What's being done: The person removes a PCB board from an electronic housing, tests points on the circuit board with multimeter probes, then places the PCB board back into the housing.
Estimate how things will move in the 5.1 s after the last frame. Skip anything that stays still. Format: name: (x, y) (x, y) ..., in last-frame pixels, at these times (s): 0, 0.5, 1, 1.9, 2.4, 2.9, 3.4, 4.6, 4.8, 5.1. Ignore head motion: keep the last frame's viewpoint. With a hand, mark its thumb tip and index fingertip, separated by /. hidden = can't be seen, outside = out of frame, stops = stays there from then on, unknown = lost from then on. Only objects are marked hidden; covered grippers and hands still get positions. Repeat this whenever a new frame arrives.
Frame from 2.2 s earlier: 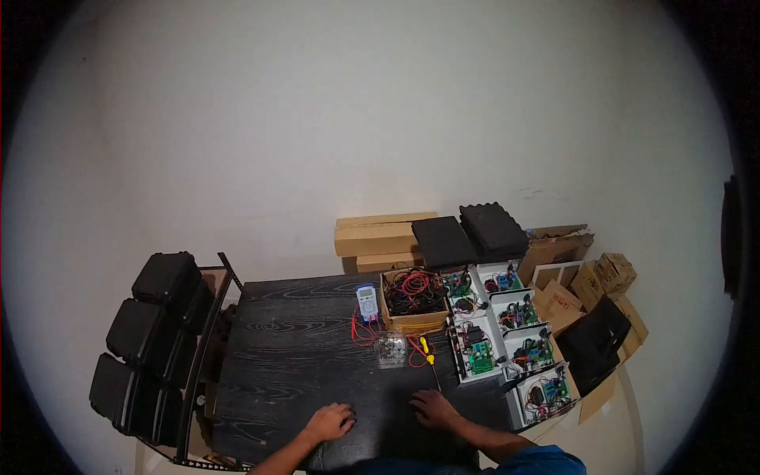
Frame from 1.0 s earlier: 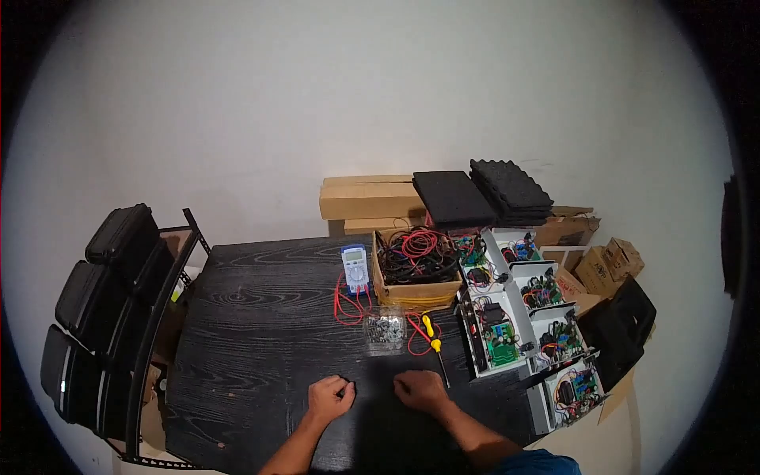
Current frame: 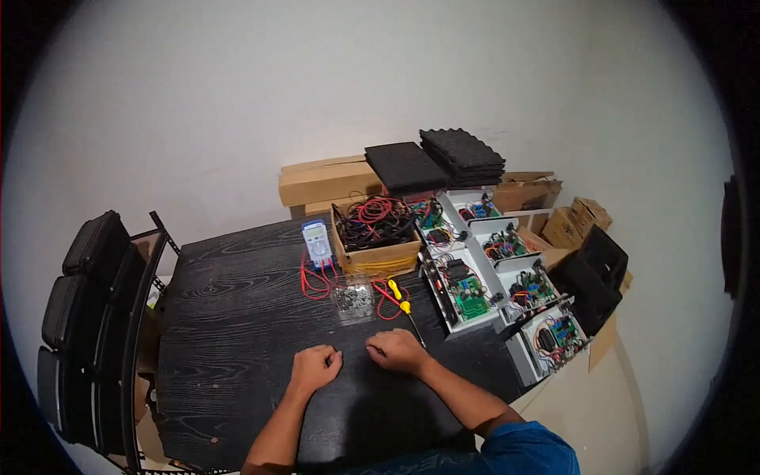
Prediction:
open metal chassis with green circuit board: (460, 289) (460, 289) (460, 289) (460, 289) (460, 289) (464, 289) (462, 291) (242, 328) stops
left hand: (339, 354)/(332, 359) (339, 354)/(332, 359) (339, 353)/(332, 357) (340, 354)/(333, 359) (345, 354)/(340, 356) (430, 274)/(436, 279) (439, 258)/(453, 266) (206, 348)/(214, 334) (207, 349)/(216, 337) (211, 351)/(218, 339)
right hand: (371, 349)/(372, 345) (462, 345)/(464, 332) (567, 337)/(579, 322) (562, 340)/(582, 323) (458, 334)/(495, 319) (452, 333)/(497, 314) (444, 337)/(493, 313) (283, 360)/(266, 311) (277, 362)/(260, 315) (274, 367)/(261, 318)

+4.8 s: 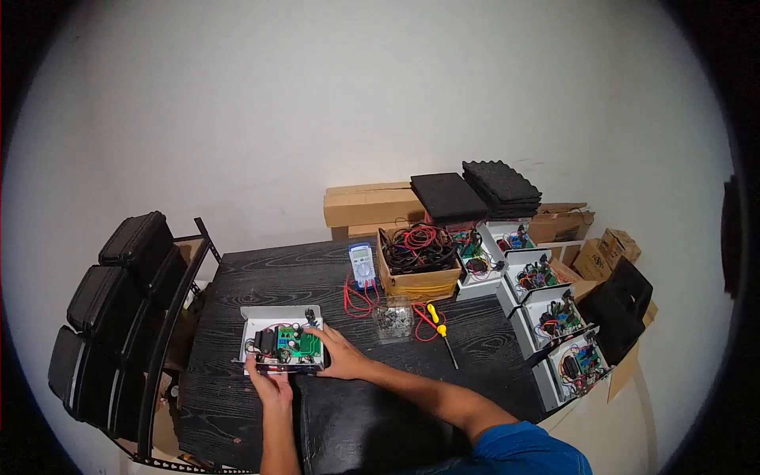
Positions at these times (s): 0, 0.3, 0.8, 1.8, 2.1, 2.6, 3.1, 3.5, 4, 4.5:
open metal chassis with green circuit board: (283, 341) (284, 343) (278, 343) (360, 365) (386, 382) (397, 377) stops
left hand: (247, 354)/(257, 344) (250, 356)/(258, 346) (249, 361)/(256, 349) (271, 399)/(265, 382) (340, 376)/(349, 352) (361, 357)/(361, 352) (366, 353)/(363, 350) (363, 346)/(363, 341) (375, 343)/(378, 334) (369, 347)/(372, 340)
right hand: (316, 372)/(305, 327) (312, 377)/(305, 330) (299, 375)/(288, 315) (395, 393)/(372, 349) (417, 409)/(398, 374) (414, 376)/(414, 343) (447, 339)/(450, 336) (446, 338)/(447, 336) (391, 309)/(391, 306) (388, 316)/(388, 312)

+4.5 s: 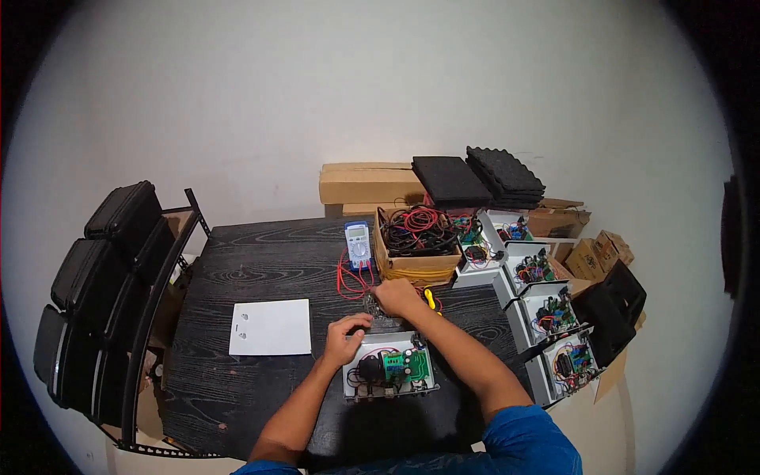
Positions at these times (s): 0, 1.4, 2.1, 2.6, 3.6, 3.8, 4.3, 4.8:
right hand: (382, 300)/(383, 296) (390, 293)/(388, 286) (390, 306)/(392, 304) (389, 307)/(388, 306) (377, 316)/(376, 310) (378, 319)/(376, 313) (381, 324)/(381, 320) (382, 323)/(382, 318)

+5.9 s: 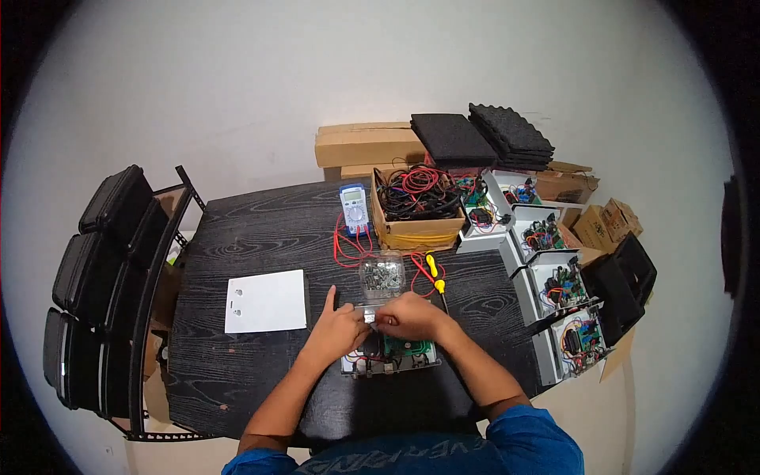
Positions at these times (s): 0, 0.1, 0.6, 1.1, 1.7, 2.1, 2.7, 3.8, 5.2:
left hand: (365, 335)/(365, 326) (365, 342)/(363, 328) (364, 353)/(352, 335) (366, 352)/(354, 334) (362, 355)/(355, 337) stops
right hand: (383, 328)/(379, 320) (382, 336)/(377, 326) (380, 345)/(371, 332) (378, 342)/(373, 331) (380, 342)/(373, 332) (379, 340)/(371, 333) stops

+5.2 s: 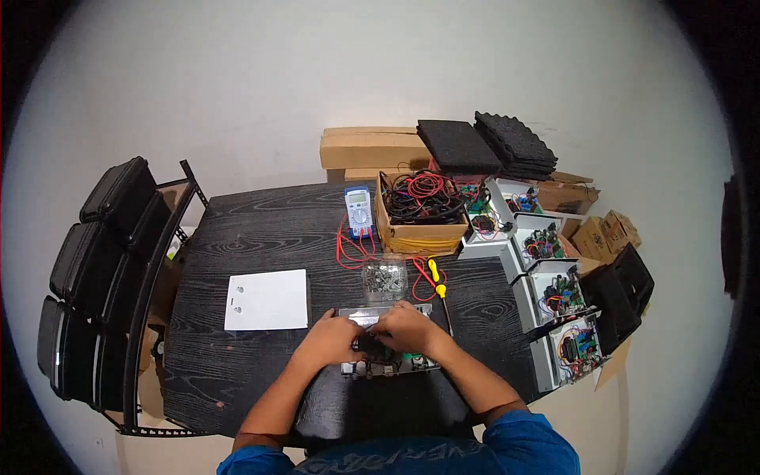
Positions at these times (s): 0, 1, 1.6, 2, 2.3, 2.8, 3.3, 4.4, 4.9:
left hand: (361, 358)/(358, 338) (362, 354)/(357, 335) (361, 357)/(359, 339) (361, 356)/(356, 337) (364, 355)/(363, 330) (363, 346)/(360, 332) (357, 338)/(358, 330) (364, 350)/(363, 329) (350, 327)/(353, 307)
right hand: (381, 337)/(374, 335) (382, 337)/(377, 333) (381, 336)/(376, 334) (380, 335)/(376, 335) (380, 334)/(375, 333) (387, 333)/(373, 326) (386, 333)/(371, 325) (382, 340)/(373, 334) (395, 384)/(390, 361)

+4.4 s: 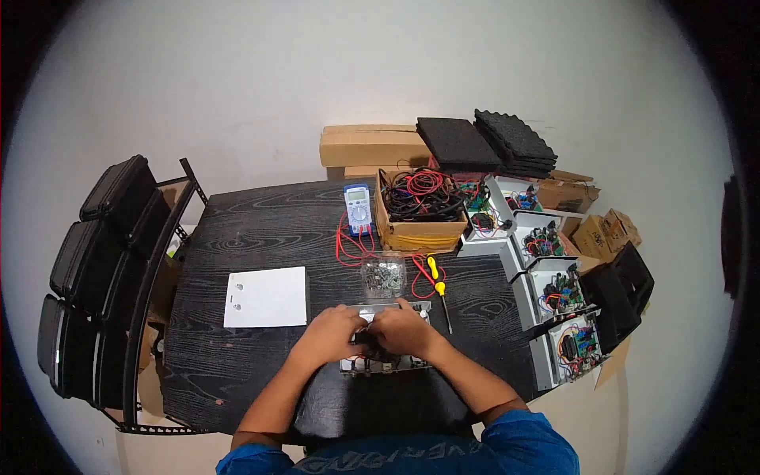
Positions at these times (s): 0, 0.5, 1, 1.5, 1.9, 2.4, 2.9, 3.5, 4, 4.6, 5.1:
open metal chassis with green circuit board: (386, 342) (384, 341) (393, 356) (379, 355) (378, 352) (368, 334) (369, 333) (368, 332) (368, 332) (369, 333) (380, 306)
left hand: (363, 347)/(362, 326) (349, 324)/(352, 305) (354, 411)/(370, 379) (376, 385)/(378, 371) (307, 318)/(298, 288) (326, 327)/(320, 313) (380, 379)/(383, 346) (368, 375)/(374, 349) (369, 375)/(377, 349) (369, 371)/(379, 350) (374, 359)/(385, 330)
right hand: (381, 337)/(372, 331) (393, 381)/(389, 359) (409, 359)/(415, 327) (374, 348)/(370, 312) (373, 391)/(359, 324) (380, 368)/(336, 318) (411, 307)/(410, 292) (404, 315)/(407, 298) (404, 315)/(406, 297) (405, 315)/(406, 294) (383, 360)/(385, 336)

